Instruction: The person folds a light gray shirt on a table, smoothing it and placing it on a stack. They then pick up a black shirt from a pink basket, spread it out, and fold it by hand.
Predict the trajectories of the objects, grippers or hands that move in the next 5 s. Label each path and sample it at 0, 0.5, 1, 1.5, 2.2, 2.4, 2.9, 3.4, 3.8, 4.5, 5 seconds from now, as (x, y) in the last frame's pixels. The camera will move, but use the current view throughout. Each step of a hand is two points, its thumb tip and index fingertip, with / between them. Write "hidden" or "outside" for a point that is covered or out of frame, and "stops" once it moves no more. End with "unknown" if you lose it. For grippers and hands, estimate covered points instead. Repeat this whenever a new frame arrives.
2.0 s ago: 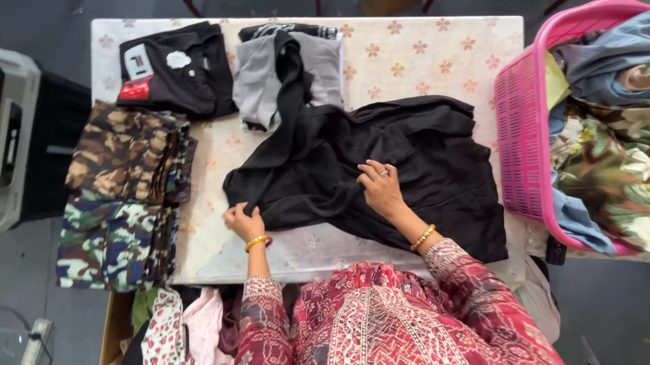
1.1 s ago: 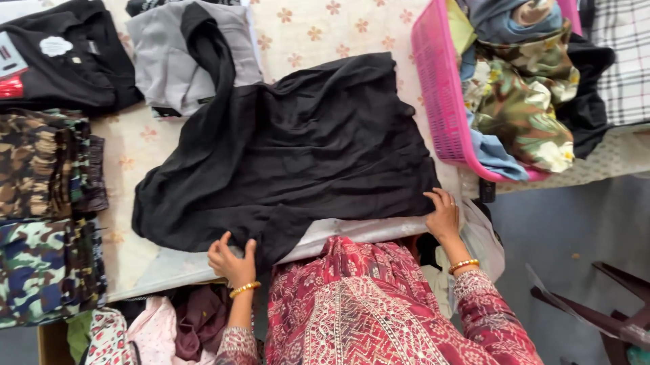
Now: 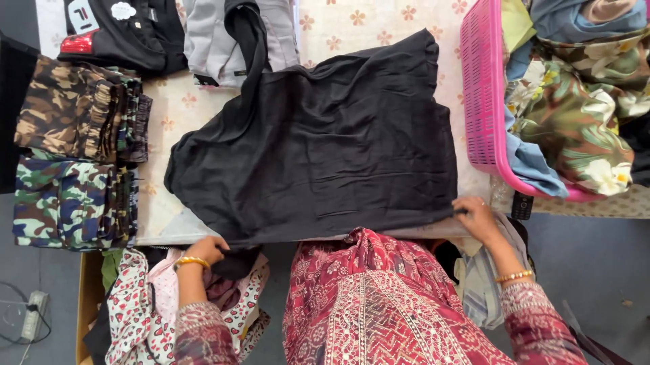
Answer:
black long-sleeved shirt: (320, 152) (315, 135) (315, 136) (305, 133) (307, 137) (310, 137) (310, 136) (311, 136) (309, 137) (310, 138) (315, 139)
left hand: (220, 256)/(226, 249) (215, 155)/(204, 141) (219, 201)/(192, 190) (196, 174)/(180, 165) (177, 196)/(173, 197) (188, 206)/(183, 207) (216, 196)/(202, 186) (226, 201)/(201, 184) (207, 202)/(203, 195) (195, 205)/(190, 198) (184, 192)/(176, 191)
right hand: (457, 214)/(456, 208) (447, 154)/(454, 151) (432, 190)/(463, 185) (431, 179)/(457, 177) (443, 185)/(454, 176) (443, 196)/(453, 186) (438, 170)/(445, 158) (441, 168)/(449, 157) (448, 168)/(451, 165) (447, 166)/(458, 171) (460, 144)/(463, 149)

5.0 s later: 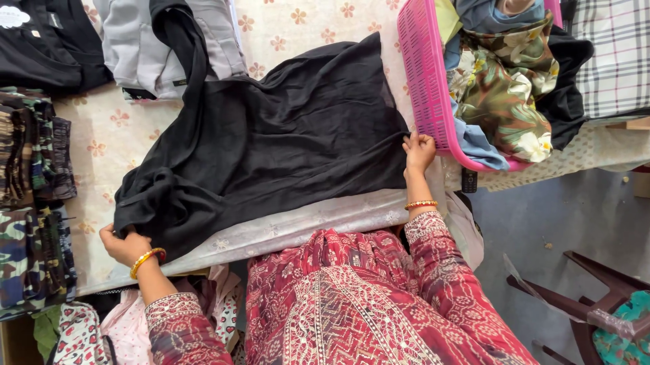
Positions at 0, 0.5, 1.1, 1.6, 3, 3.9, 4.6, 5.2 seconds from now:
left hand: (130, 222)/(120, 223) (188, 223)/(144, 210) (173, 237)/(163, 235) (130, 184)/(128, 183) (194, 219)/(170, 201) (156, 217)/(148, 214) (134, 236)/(132, 227) (175, 225)/(140, 226)
right hand: (415, 132)/(417, 136) (388, 193)/(383, 174) (405, 188)/(400, 182) (378, 180)/(376, 168) (334, 160)/(334, 142) (338, 141)/(332, 137) (368, 189)/(364, 182) (389, 185)/(404, 168)

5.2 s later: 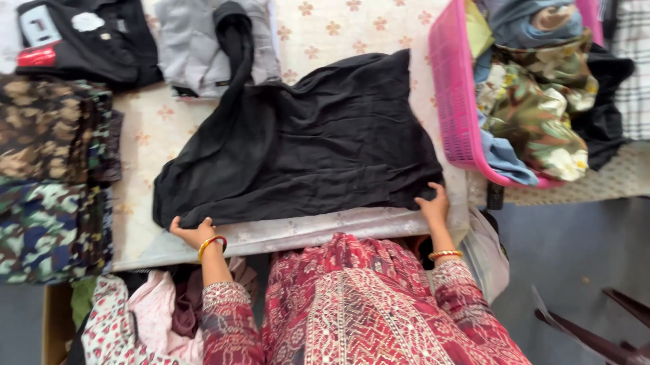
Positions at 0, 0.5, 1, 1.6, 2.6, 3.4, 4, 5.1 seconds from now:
black long-sleeved shirt: (300, 154) (300, 154) (311, 151) (273, 150) (281, 153) (313, 163) (284, 170) (274, 169)
left hand: (210, 219)/(180, 217) (210, 220)/(176, 220) (224, 171)/(217, 159) (168, 124)/(166, 119) (176, 124)/(175, 120) (204, 155)/(202, 139) (279, 150)/(287, 146) (184, 155)/(194, 139)
right hand: (416, 198)/(433, 182) (420, 195)/(434, 177) (385, 182)/(381, 163) (365, 72)/(364, 67) (391, 84)/(387, 76) (421, 175)/(413, 163) (334, 167)/(332, 153) (297, 134)/(292, 134)

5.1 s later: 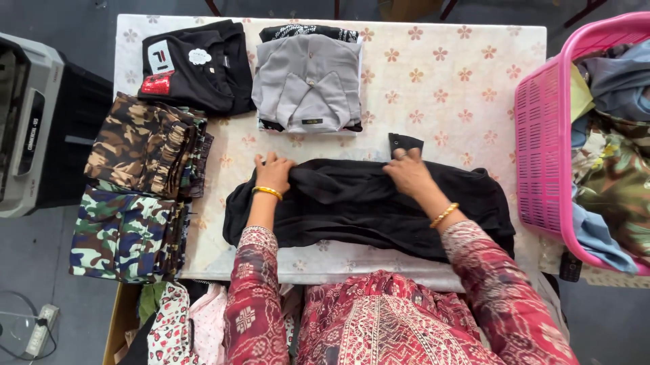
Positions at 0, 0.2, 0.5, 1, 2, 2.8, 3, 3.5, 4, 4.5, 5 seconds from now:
black long-sleeved shirt: (368, 205) (369, 206) (375, 205) (371, 204) (389, 203) (395, 203) (394, 204) (396, 206) (385, 203) (387, 204) (373, 208)
left hand: (283, 180)/(294, 165) (270, 182)/(279, 172) (269, 188)/(278, 184) (283, 180)/(278, 172) (269, 199)/(270, 172) (263, 190)/(266, 172) (295, 194)/(306, 181) (249, 194)/(259, 187) (296, 187)/(314, 164) (294, 186)/(303, 183) (278, 180)/(282, 177)
right hand: (397, 175)/(390, 173) (440, 173)/(438, 172) (459, 213)/(457, 210) (487, 184)/(475, 163) (458, 206)/(468, 193) (523, 201)/(540, 191) (518, 209)/(516, 199) (506, 222)/(510, 217) (480, 189)/(484, 188) (487, 240)/(487, 237) (471, 189)/(472, 187)

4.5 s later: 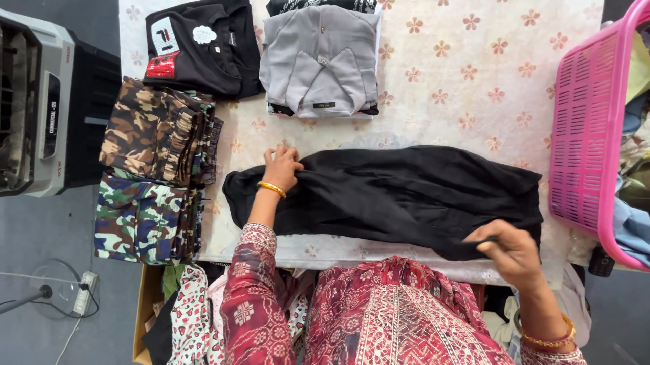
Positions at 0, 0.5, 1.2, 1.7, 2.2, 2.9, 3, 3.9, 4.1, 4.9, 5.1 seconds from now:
black long-sleeved shirt: (384, 196) (372, 198) (359, 193) (360, 196) (368, 194) (385, 194) (381, 193) (363, 188) (347, 191) (346, 185) (351, 182)
left hand: (292, 175)/(301, 171) (276, 168)/(281, 165) (335, 187)/(347, 176) (330, 195)/(347, 188) (346, 191)/(347, 169) (307, 192)/(295, 168) (273, 192)/(248, 176) (232, 220)/(211, 203) (238, 212)/(197, 210) (453, 226)/(467, 213) (480, 209)/(490, 203)
right hand: (485, 239)/(485, 236) (477, 179)/(478, 176) (497, 200)/(491, 194) (497, 232)/(488, 223) (444, 186)/(461, 170) (442, 191)/(455, 171) (437, 191)/(448, 171) (392, 210)/(398, 187) (396, 215)/(403, 190) (512, 207)/(522, 195) (517, 212)/(527, 198)

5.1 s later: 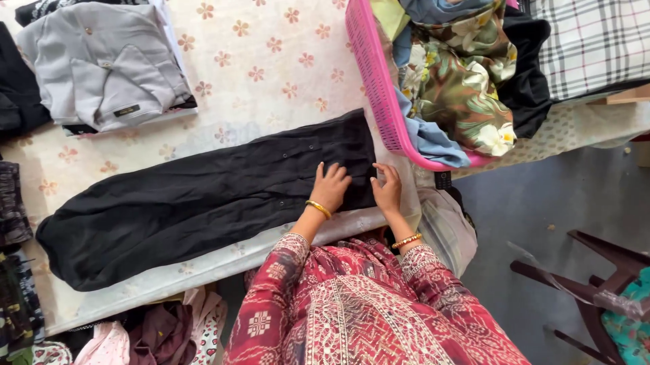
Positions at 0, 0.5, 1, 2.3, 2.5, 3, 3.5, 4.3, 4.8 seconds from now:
black long-sleeved shirt: (213, 201) (218, 195) (217, 193) (190, 208) stops
left hand: (343, 186)/(348, 178) (301, 155)/(304, 155) (320, 174)/(320, 174) (275, 184)/(263, 171) (290, 179)/(291, 167) (290, 178)/(294, 165) (291, 145)/(289, 138) (293, 174)/(298, 159) (285, 200)/(267, 192)
right hand: (373, 179)/(375, 164) (349, 159)/(351, 142) (350, 142)/(348, 135) (290, 196)/(274, 174) (288, 199)/(284, 179) (323, 190)/(315, 180) (317, 199)/(305, 184) (300, 195)/(286, 174) (304, 207)/(277, 176)

